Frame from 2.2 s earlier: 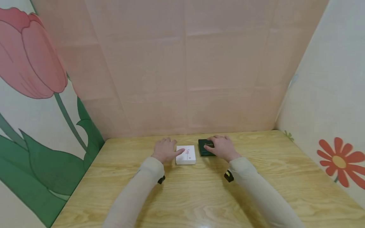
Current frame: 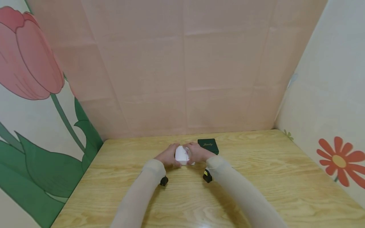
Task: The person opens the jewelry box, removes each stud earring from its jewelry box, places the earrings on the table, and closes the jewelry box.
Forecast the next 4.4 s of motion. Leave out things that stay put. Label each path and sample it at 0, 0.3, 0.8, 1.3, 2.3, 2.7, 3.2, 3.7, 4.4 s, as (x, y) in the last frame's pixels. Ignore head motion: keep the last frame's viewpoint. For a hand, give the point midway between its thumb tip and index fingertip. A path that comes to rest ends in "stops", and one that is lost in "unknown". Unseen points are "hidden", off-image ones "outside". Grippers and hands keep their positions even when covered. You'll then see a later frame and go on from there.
white box lid with pink print: (184, 154) (184, 153) (186, 140) (189, 141) (190, 143) (190, 143) (191, 140) (214, 134) (233, 151)
white jewelry box base with black insert: (184, 163) (184, 163) (186, 149) (189, 151) (191, 153) (191, 154) (192, 154) (189, 147) (189, 147)
left hand: (188, 155) (187, 154) (188, 140) (191, 143) (193, 146) stops
right hand: (191, 155) (192, 155) (194, 142) (197, 143) (195, 145) (195, 146) (196, 143) (219, 136) (239, 152)

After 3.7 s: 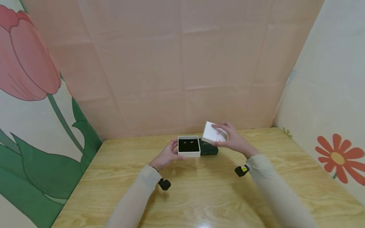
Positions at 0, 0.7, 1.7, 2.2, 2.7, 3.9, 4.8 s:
white box lid with pink print: (214, 133) (233, 150) (235, 154) stops
white jewelry box base with black insert: (189, 146) (189, 146) (188, 146) (187, 145) (181, 147) (177, 157) (177, 157)
small stud earring: (192, 142) (192, 142) (191, 142) (190, 141) (184, 144) (180, 153) (180, 154)
small stud earring: (185, 142) (186, 143) (184, 142) (183, 141) (177, 144) (174, 154) (173, 154)
left hand: (190, 148) (191, 147) (189, 147) (188, 147) (182, 148) (178, 160) (177, 160)
right hand: (219, 135) (239, 150) (236, 147) (227, 148) (224, 152) (225, 153) (202, 150)

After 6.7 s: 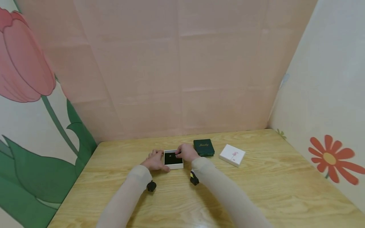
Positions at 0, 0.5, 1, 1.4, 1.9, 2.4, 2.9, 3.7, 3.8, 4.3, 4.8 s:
small stud earring: (176, 155) (176, 155) (176, 155) (176, 154) (178, 151) (187, 160) (187, 169) stops
right hand: (183, 156) (183, 156) (183, 156) (183, 155) (185, 152) (194, 160) (195, 171) (195, 172) (195, 172) (195, 172) (188, 159)

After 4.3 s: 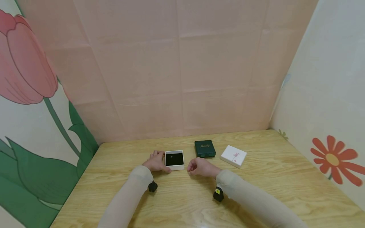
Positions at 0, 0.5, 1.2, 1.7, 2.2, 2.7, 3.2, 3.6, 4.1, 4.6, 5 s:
small stud earring: (171, 157) (171, 157) (171, 157) (171, 157) (171, 157) (171, 157) (171, 157) (171, 157) (172, 156) (172, 154) (174, 147)
right hand: (196, 173) (189, 159) (175, 151) (176, 158) (177, 158) (178, 158) (178, 158) (178, 157) (179, 157) (179, 155) (180, 147)

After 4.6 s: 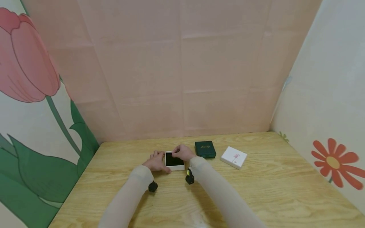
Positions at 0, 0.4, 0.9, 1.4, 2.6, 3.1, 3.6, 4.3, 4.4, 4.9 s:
small stud earring: (172, 155) (175, 148) (183, 140) (190, 154) (191, 172) stops
right hand: (179, 156) (180, 147) (188, 141) (196, 155) (198, 174) (198, 174) (198, 174) (198, 171) (198, 168) (197, 163)

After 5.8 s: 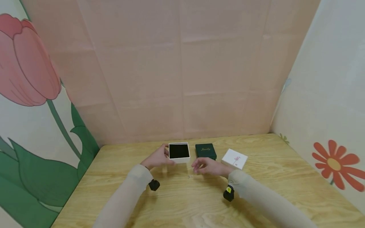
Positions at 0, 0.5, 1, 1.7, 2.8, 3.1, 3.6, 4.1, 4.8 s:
white box lid with pink print: (235, 159) (235, 159) (235, 159) (235, 159) (231, 159) (226, 149) (202, 139) (186, 142) (184, 149)
white jewelry box base with black insert: (179, 153) (182, 153) (183, 153) (184, 153) (184, 153) (184, 153) (185, 154) (185, 157) (186, 160)
right hand: (201, 170) (201, 171) (207, 164) (233, 152) (235, 158) (229, 148) (205, 140) (188, 145) (186, 152)

